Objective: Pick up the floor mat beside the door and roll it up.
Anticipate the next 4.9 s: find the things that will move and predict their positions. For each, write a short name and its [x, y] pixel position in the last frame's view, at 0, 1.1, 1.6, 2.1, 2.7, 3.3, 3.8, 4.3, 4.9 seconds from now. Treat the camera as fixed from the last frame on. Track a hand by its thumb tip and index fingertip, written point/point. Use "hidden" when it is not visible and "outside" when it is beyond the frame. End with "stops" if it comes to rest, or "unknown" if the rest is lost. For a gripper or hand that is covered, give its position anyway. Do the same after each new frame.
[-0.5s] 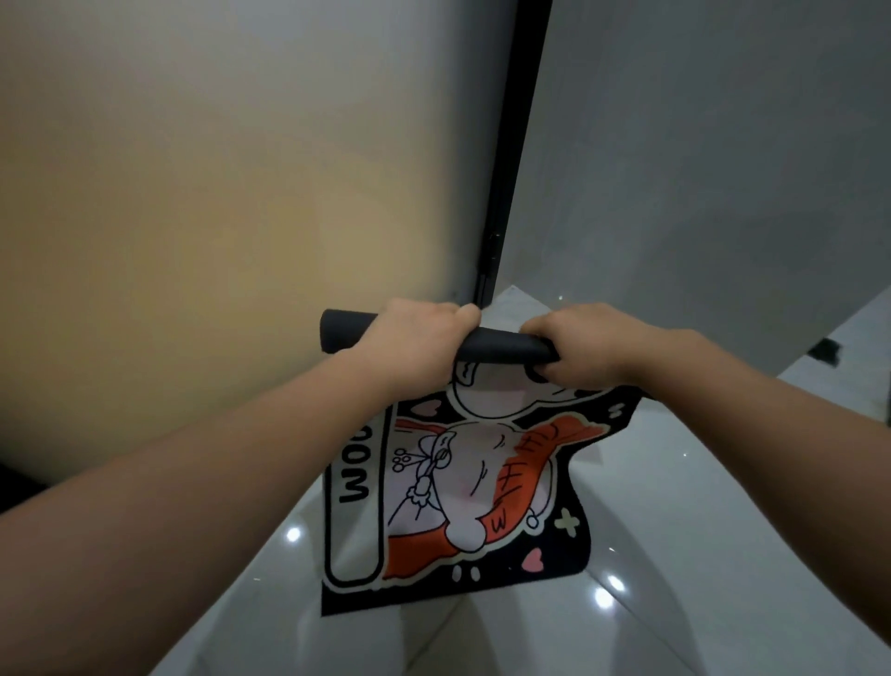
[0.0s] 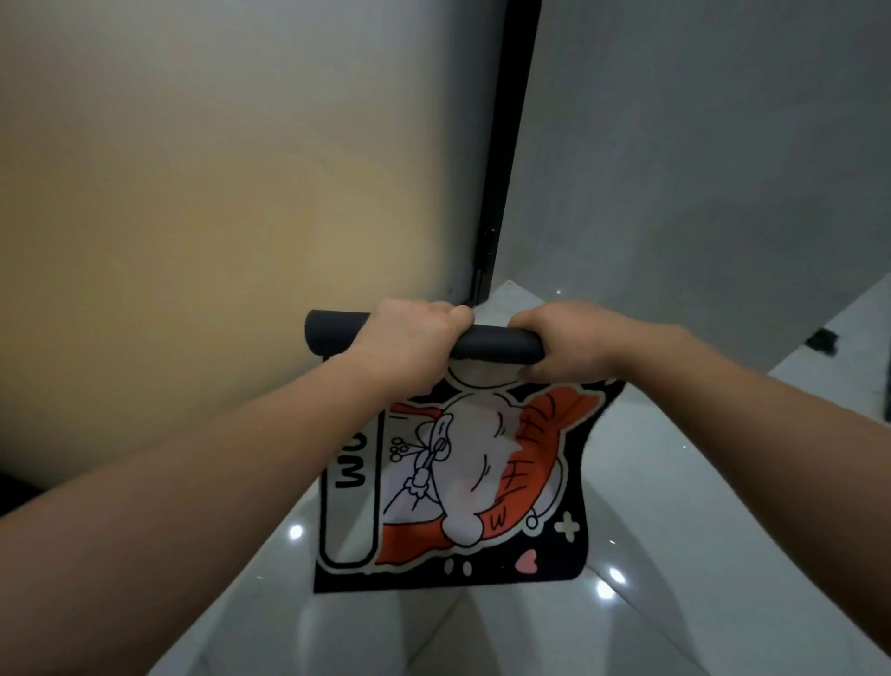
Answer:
black cartoon-print floor mat: [462, 432] [473, 414] [468, 399] [465, 391] [460, 387] [460, 379] [460, 370] [456, 378] [446, 388]
left hand: [449, 336]/[465, 320] [440, 367]/[450, 347] [443, 391]/[456, 356] [445, 397]/[452, 357] [441, 399]/[446, 360] [444, 390]/[445, 353] [442, 376]/[445, 338] [439, 384]/[439, 350] [427, 396]/[430, 366]
right hand: [519, 374]/[511, 351] [490, 376]/[483, 353] [498, 358]/[494, 344] [489, 361]/[488, 349] [485, 377]/[480, 365] [485, 391]/[477, 371] [473, 392]/[480, 373] [470, 404]/[470, 374] [471, 421]/[462, 383]

